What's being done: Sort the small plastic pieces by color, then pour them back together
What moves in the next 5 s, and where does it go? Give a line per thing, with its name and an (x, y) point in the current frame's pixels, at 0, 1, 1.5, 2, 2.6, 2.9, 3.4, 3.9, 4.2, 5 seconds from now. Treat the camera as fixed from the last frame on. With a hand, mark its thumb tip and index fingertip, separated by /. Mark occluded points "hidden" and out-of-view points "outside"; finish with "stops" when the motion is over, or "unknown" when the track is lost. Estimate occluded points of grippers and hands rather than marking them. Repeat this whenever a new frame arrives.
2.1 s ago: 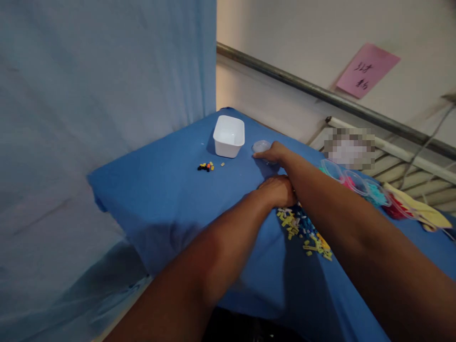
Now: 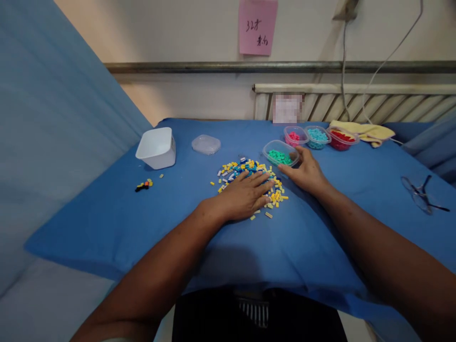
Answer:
clear plastic tub for green pieces: (280, 154) (257, 162) (278, 156) (282, 155) (291, 148) (296, 145) stops
pile of small colorful plastic pieces: (251, 184) (258, 190) (257, 190) (255, 191) (253, 190) (255, 191) (260, 191) (261, 188) stops
left hand: (269, 200)/(275, 186) (246, 170)/(248, 164) (264, 202)/(274, 188) (243, 188)/(239, 194) (259, 163)/(256, 159) (285, 184)/(274, 172) (245, 195)/(243, 189) (279, 215)/(268, 185) (260, 171)/(254, 162) (268, 197)/(268, 185)
right hand: (278, 166)/(293, 147) (275, 176)/(258, 161) (283, 171)/(289, 143) (284, 171)/(296, 141) (285, 164)/(302, 137) (287, 161)/(305, 137) (286, 162)/(302, 139) stops

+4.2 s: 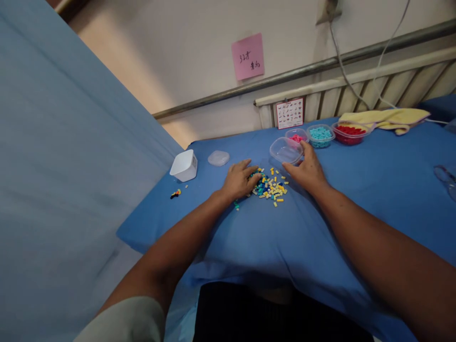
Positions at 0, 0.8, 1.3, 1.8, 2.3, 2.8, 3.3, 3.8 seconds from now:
clear plastic tub for green pieces: (286, 151) (289, 151) (288, 151) (288, 152) (288, 154) (287, 152) (290, 153) (262, 147)
pile of small colorful plastic pieces: (264, 186) (258, 189) (261, 189) (263, 189) (268, 193) (258, 191) (262, 195) (261, 196)
left hand: (260, 175)/(257, 168) (265, 198)/(269, 188) (253, 176)/(248, 169) (277, 202)/(270, 183) (272, 182)/(265, 169) (284, 255)/(295, 225) (247, 170)/(251, 168) (240, 169)/(246, 172)
right hand: (283, 163)/(298, 140) (286, 163)/(302, 141) (286, 163)/(300, 142) (285, 164)/(300, 143) (285, 165)/(301, 145) (286, 163)/(302, 146) (290, 163)/(308, 145) (265, 152)/(281, 139)

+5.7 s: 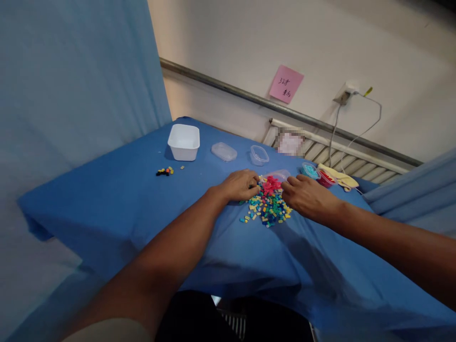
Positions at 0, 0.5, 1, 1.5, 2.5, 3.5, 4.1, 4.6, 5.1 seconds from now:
clear plastic tub for pink pieces: (278, 178) (283, 179) (287, 162) (276, 160) stops
left hand: (257, 188)/(257, 189) (259, 189)/(257, 191) (266, 197)/(271, 200) (265, 200)/(259, 202) (291, 200)/(280, 189) (273, 182)/(262, 177) (266, 209)/(262, 195) (277, 187)/(266, 179) (285, 216)/(278, 201)
right hand: (287, 197)/(291, 200) (294, 202)/(298, 206) (293, 171)/(291, 172) (279, 164)/(279, 161) (307, 186)/(303, 189) stops

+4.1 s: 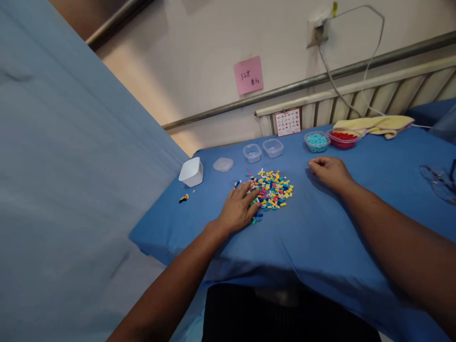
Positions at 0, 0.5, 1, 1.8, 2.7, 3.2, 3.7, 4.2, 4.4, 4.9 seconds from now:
clear plastic tub for turquoise pieces: (317, 141) (317, 141) (317, 141) (317, 141) (317, 141) (317, 140) (316, 149) (273, 172) (256, 179) (251, 183)
pile of small colorful plastic pieces: (266, 192) (268, 194) (266, 194) (266, 197) (267, 200) (269, 202) (272, 200) (269, 197) (266, 200) (261, 200)
left hand: (260, 203)/(259, 190) (271, 177)/(266, 172) (279, 206)/(276, 190) (270, 171)/(272, 171) (289, 195)/(288, 195) (264, 199)/(269, 186) (259, 186)/(264, 178) (241, 182)/(243, 173) (236, 173)/(239, 168) (235, 168)/(245, 177)

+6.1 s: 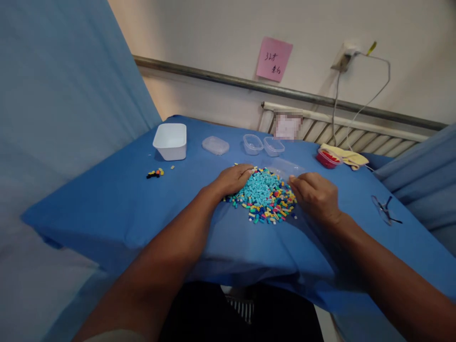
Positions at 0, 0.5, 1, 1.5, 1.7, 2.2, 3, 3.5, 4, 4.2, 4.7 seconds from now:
clear plastic tub for turquoise pieces: (286, 170) (307, 157) (289, 146) stops
pile of small colorful plastic pieces: (263, 194) (263, 193) (261, 192) (257, 193) (251, 191) (255, 191) (263, 186) (256, 190) (263, 190) (266, 191) (257, 189)
left hand: (253, 171)/(257, 171) (261, 176)/(262, 174) (260, 182)/(255, 169) (249, 171)/(246, 162) (243, 167)/(239, 160) (286, 182)/(270, 171) (292, 215)/(286, 209) (243, 168)/(238, 171) (256, 149)/(255, 163) (262, 146)/(264, 160) (266, 151)/(259, 163)
right hand: (290, 182)/(291, 187) (316, 156)/(318, 163) (299, 148)/(300, 150) (321, 168)/(323, 170) (319, 168)/(319, 168) (316, 168)/(317, 169) (314, 171)/(315, 171) stops

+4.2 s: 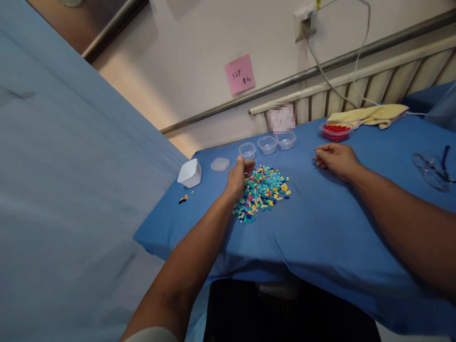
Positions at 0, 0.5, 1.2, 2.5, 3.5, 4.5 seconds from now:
left hand: (238, 156)/(254, 163) (251, 155)/(257, 165) (280, 201)/(282, 193) (283, 166)/(277, 175) (248, 189)/(248, 184) (257, 172)/(256, 166)

